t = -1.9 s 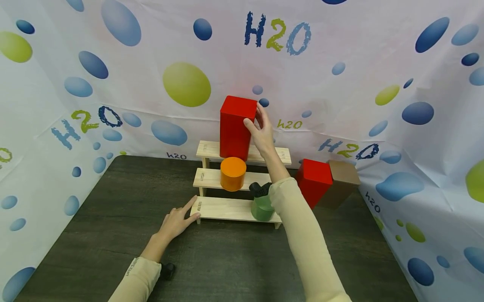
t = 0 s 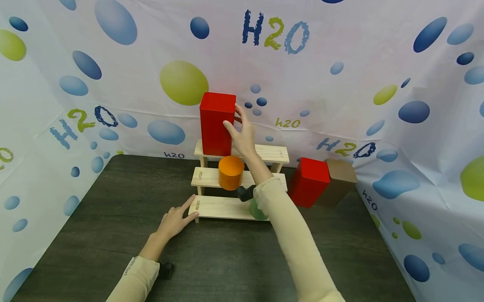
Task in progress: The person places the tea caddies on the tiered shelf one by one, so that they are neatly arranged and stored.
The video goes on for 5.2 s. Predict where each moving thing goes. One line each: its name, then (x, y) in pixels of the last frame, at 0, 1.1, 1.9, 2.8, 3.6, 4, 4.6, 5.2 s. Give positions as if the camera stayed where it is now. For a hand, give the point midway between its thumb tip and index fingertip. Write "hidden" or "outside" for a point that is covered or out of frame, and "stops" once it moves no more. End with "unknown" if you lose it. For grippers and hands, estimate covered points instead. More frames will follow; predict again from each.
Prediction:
right hand: (229, 112) (229, 112) (272, 121) (307, 147) (322, 170) (322, 174) (317, 174) (317, 176)

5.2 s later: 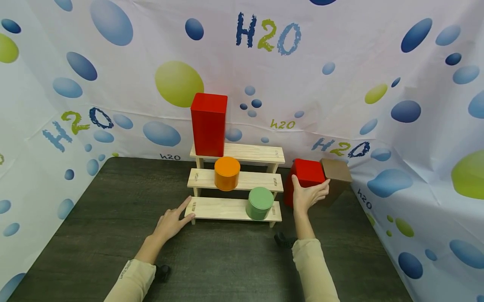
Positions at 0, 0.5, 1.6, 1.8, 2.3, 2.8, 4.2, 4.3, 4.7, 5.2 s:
red rectangular tea caddy: (305, 183) (305, 183) (307, 182) (308, 181) (312, 172) (316, 156) (287, 142) (286, 142) (278, 138) (267, 136)
right hand: (312, 176) (312, 177) (317, 174) (318, 172) (325, 163) (332, 149) (305, 132) (302, 131) (295, 126) (284, 121)

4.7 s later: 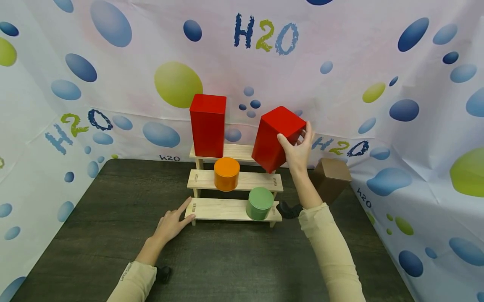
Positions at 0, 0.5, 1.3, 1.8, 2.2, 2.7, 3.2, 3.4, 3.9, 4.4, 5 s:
red rectangular tea caddy: (277, 138) (266, 136) (259, 134) (259, 133) (258, 132) (254, 131) (250, 130) (249, 129) stops
right hand: (294, 126) (283, 121) (276, 116) (274, 118) (273, 118) (267, 118) (262, 116) (260, 116) stops

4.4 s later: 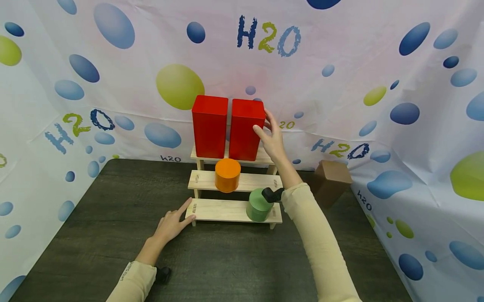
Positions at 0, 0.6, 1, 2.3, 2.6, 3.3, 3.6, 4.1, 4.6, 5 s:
right hand: (258, 116) (258, 117) (259, 117) (289, 141) (297, 151) (312, 168) (319, 174) (332, 181) (340, 182) (340, 184)

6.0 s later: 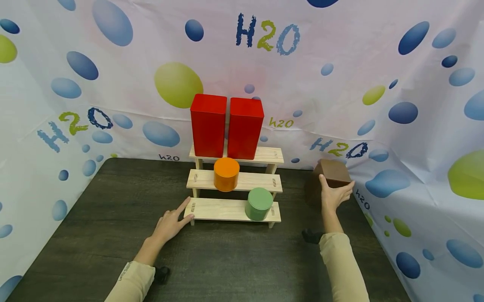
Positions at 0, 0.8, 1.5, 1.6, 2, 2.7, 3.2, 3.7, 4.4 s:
gold rectangular tea caddy: (328, 183) (328, 183) (326, 183) (326, 183) (325, 176) (321, 166) (320, 160) (313, 153) (291, 148)
right hand: (338, 177) (339, 178) (341, 177) (341, 177) (343, 170) (343, 160) (344, 152) (340, 143) (315, 133)

